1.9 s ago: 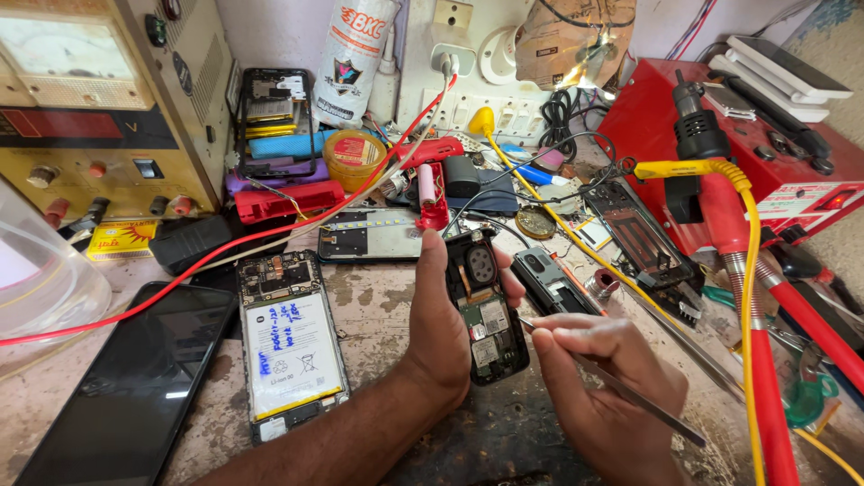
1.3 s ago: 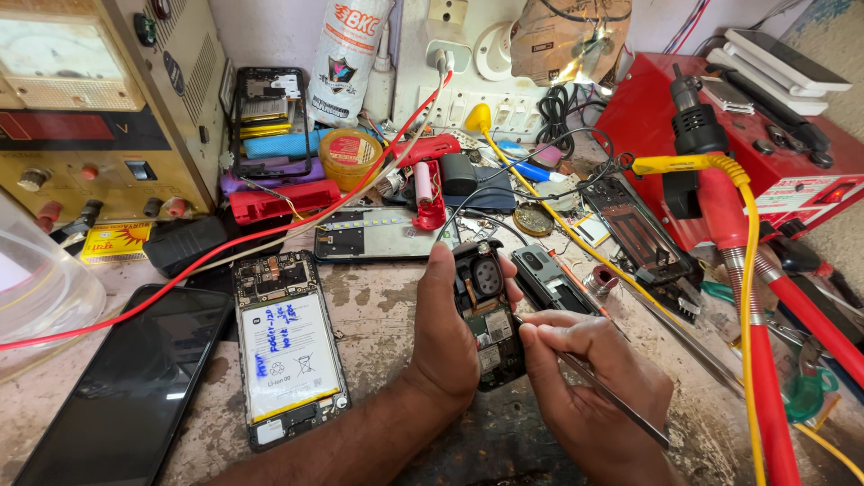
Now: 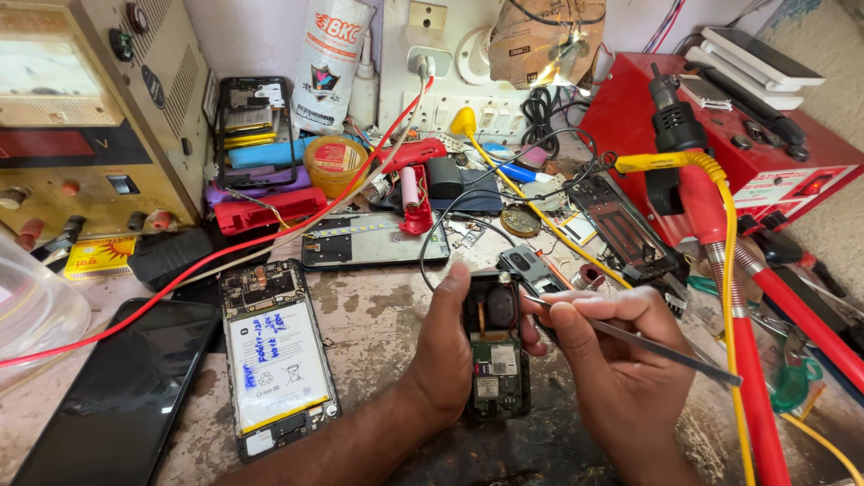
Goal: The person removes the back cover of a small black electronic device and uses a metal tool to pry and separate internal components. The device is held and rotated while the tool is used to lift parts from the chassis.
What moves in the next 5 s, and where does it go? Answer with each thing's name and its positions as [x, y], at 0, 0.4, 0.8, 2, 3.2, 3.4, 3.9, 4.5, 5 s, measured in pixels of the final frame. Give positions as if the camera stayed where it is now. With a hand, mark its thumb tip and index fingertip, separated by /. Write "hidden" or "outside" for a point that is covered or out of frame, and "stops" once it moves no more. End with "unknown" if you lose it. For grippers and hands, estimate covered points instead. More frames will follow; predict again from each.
metal tweezers: [628, 337] [625, 348] [627, 346] [649, 324] [530, 413] [523, 426] [513, 432] [571, 376] [559, 388]
black phone housing: [497, 346] [498, 351] [500, 347] [491, 344] [474, 296] [472, 296] [474, 295] [442, 283] [440, 283]
green circuit board with speaker: [497, 354] [498, 359] [499, 356] [489, 352] [478, 300] [476, 300] [478, 299] [446, 290] [446, 286]
left hand: [453, 265]/[531, 309] [465, 271]/[535, 312] [479, 269]/[528, 319] [483, 259]/[541, 306] [408, 253]/[461, 255] [405, 253]/[459, 252] [401, 255]/[461, 254] [363, 229]/[436, 231] [363, 236]/[427, 235]
right hand: [565, 316]/[584, 307] [559, 320]/[576, 310] [560, 323]/[576, 314] [587, 308]/[602, 303] [486, 369]/[499, 359] [488, 374]/[491, 362] [488, 383]/[490, 372] [506, 370]/[523, 359] [494, 364]/[508, 354]

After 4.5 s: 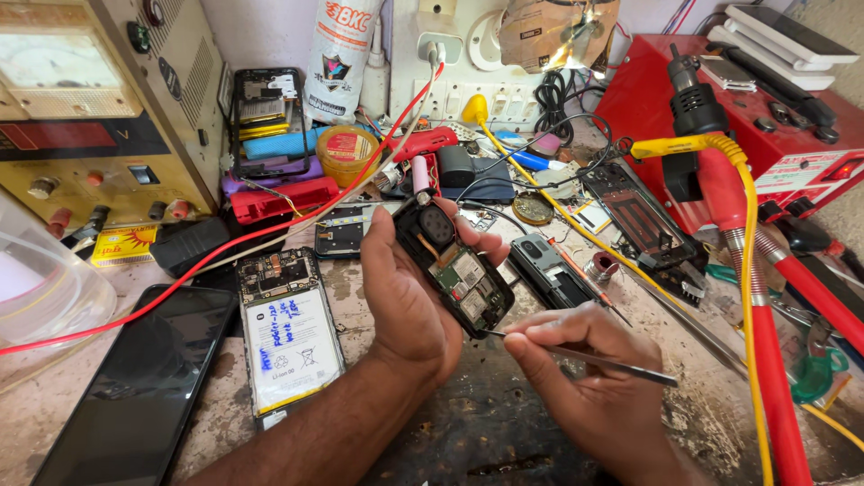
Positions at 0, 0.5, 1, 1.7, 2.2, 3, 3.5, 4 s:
metal tweezers: [583, 356] [571, 368] [555, 384] [530, 407] [539, 400] [605, 337] [676, 313] [682, 323]
black phone housing: [454, 265] [451, 265] [449, 265] [451, 262] [467, 268] [478, 247] [502, 245] [514, 251]
green circuit board with speaker: [458, 271] [457, 268] [455, 268] [458, 264] [471, 265] [487, 247] [512, 247] [522, 254]
left hand: [374, 211]/[447, 213] [374, 219]/[438, 217] [372, 219]/[434, 212] [376, 220]/[436, 221] [405, 216]/[431, 215] [504, 264]/[476, 222] [518, 277]/[503, 205] [527, 291]/[524, 221]
right hand: [517, 351]/[535, 341] [506, 345]/[520, 335] [497, 347]/[518, 342] [495, 357]/[509, 351] [505, 346]/[517, 339] [550, 307]/[569, 305] [621, 290]/[633, 288] [619, 290]/[639, 289]

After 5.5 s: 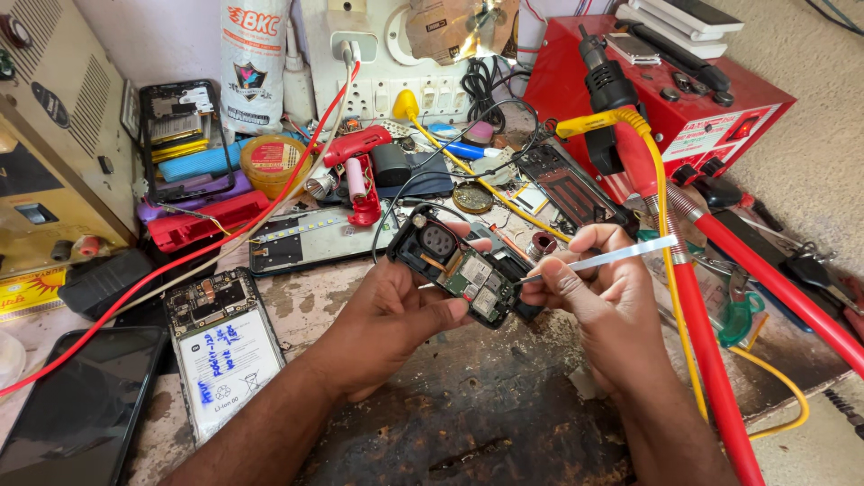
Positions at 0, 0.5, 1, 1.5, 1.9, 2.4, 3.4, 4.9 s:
metal tweezers: [597, 261] [589, 280] [539, 324] [535, 340] [534, 368] [537, 342] [504, 392] [511, 315]
black phone housing: [452, 267] [433, 260] [419, 272] [413, 273] [409, 274] [399, 267] [399, 269] [456, 300]
green circuit board with speaker: [463, 271] [438, 268] [420, 281] [413, 281] [411, 279] [404, 274] [416, 278] [457, 312]
left hand: [459, 310]/[474, 271] [418, 243]/[447, 217] [371, 232]/[432, 245] [355, 230]/[426, 246] [351, 230]/[422, 225] [359, 233]/[404, 236] [390, 243]/[395, 227] [444, 259]/[476, 300]
right hand: [552, 261]/[572, 250] [535, 293]/[554, 277] [488, 342]/[508, 332] [486, 345]/[497, 339] [469, 353]/[491, 347] [483, 339]/[504, 326] [460, 358]/[455, 356] [477, 342]/[488, 331]

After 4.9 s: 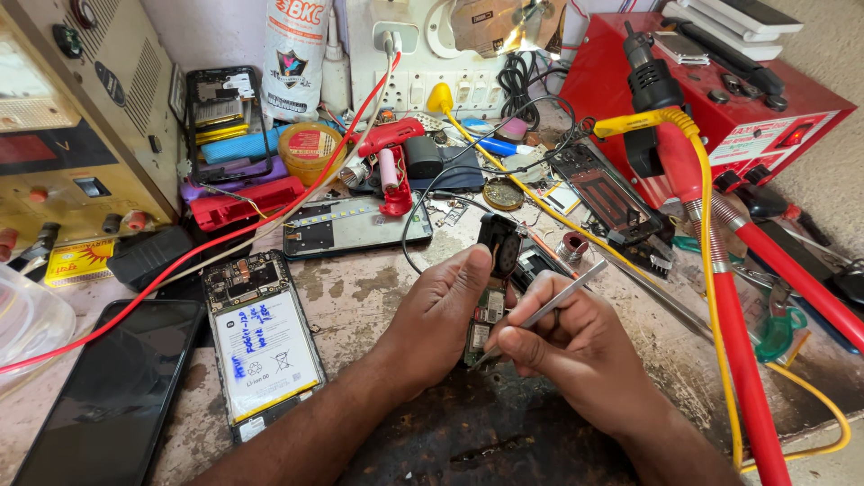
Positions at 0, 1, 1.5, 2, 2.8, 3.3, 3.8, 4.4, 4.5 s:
metal tweezers: [543, 312] [555, 292] [576, 291] [578, 290] [636, 293] [640, 294] [628, 261] [603, 300] [593, 301]
black phone housing: [489, 293] [480, 264] [473, 263] [467, 271] [493, 306] [497, 316] [498, 333] [487, 342] [485, 340]
green circuit board with speaker: [489, 305] [491, 272] [485, 272] [481, 277] [492, 313] [493, 324] [492, 339] [485, 346] [482, 344]
left hand: [479, 252]/[508, 294] [488, 258]/[494, 220] [470, 239]/[490, 243] [454, 240]/[492, 250] [485, 260]/[529, 288] [482, 268]/[528, 297] [496, 282]/[526, 318] [487, 288]/[520, 324] [488, 286]/[520, 328]
right hand: [507, 336]/[517, 326] [500, 322]/[499, 295] [501, 318]/[500, 300] [514, 312]/[512, 305] [599, 284]/[602, 267] [593, 288]/[601, 272] [612, 257]/[596, 252] [565, 306]/[579, 289] [558, 305]/[572, 290]

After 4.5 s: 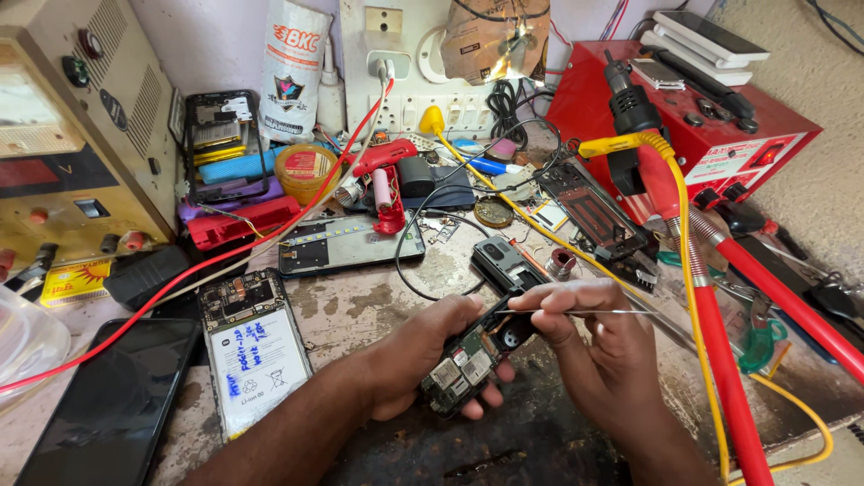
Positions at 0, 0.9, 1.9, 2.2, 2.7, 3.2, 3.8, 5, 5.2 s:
metal tweezers: [575, 312] [571, 280] [557, 275] [563, 271] [603, 281] [582, 316] [572, 310] [566, 338] [569, 322]
black phone housing: [475, 352] [480, 358] [482, 365] [487, 357] [471, 302] [467, 318] [469, 322] [477, 332] [476, 347]
green circuit board with speaker: [473, 356] [474, 361] [479, 366] [483, 362] [471, 312] [469, 326] [469, 332] [477, 339] [476, 354]
left hand: [476, 300]/[509, 340] [483, 285]/[503, 362] [493, 292]/[508, 358] [498, 314]/[512, 350] [443, 265]/[494, 278] [400, 248]/[492, 279] [404, 252]/[485, 288] [423, 269]/[493, 303] [423, 266]/[496, 312]
right hand: [543, 317]/[555, 302] [531, 305]/[542, 294] [533, 304]/[537, 290] [542, 286]/[546, 271] [566, 292]/[560, 276] [537, 313]/[545, 306] [536, 307]/[536, 309] [515, 310]/[533, 311] [522, 310]/[533, 311]

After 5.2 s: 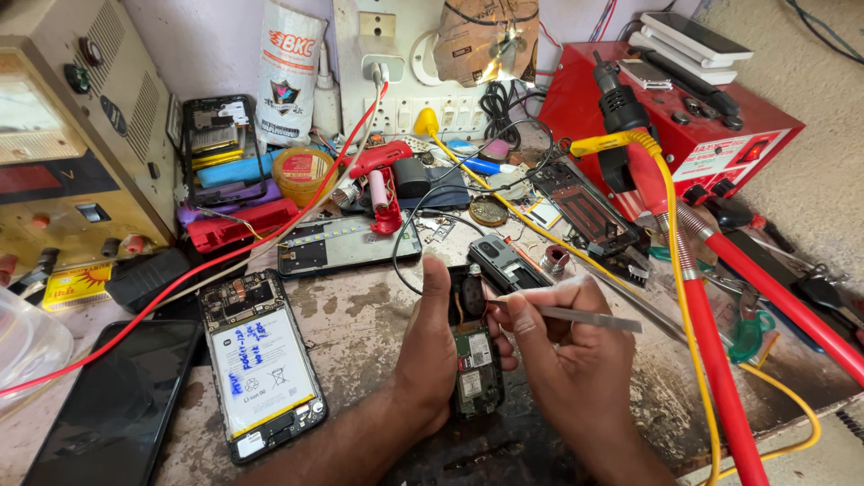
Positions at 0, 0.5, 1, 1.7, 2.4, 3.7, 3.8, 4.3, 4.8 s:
metal tweezers: [564, 313] [572, 298] [576, 296] [501, 362] [518, 324] [674, 319] [670, 323] [567, 323] [468, 315]
black phone housing: [474, 340] [472, 338] [471, 335] [437, 304] [440, 317] [522, 257] stops
green circuit board with speaker: [474, 347] [472, 345] [471, 343] [444, 316] [458, 333] [603, 301] [600, 304] [486, 328] [409, 353]
left hand: [421, 261]/[493, 306] [417, 260]/[493, 305] [417, 256]/[494, 300] [393, 247]/[448, 285] [408, 256]/[465, 285] [509, 194]/[494, 173] [506, 186]/[490, 168] [499, 319]/[494, 315] [412, 363]/[411, 309]
right hand: [518, 303]/[529, 303] [530, 293]/[538, 298] [540, 296]/[543, 295] [440, 370]/[477, 341] [459, 325]/[492, 318] [616, 283]/[645, 295] [609, 287]/[639, 298] [507, 304]/[525, 310] [447, 328]/[448, 306]

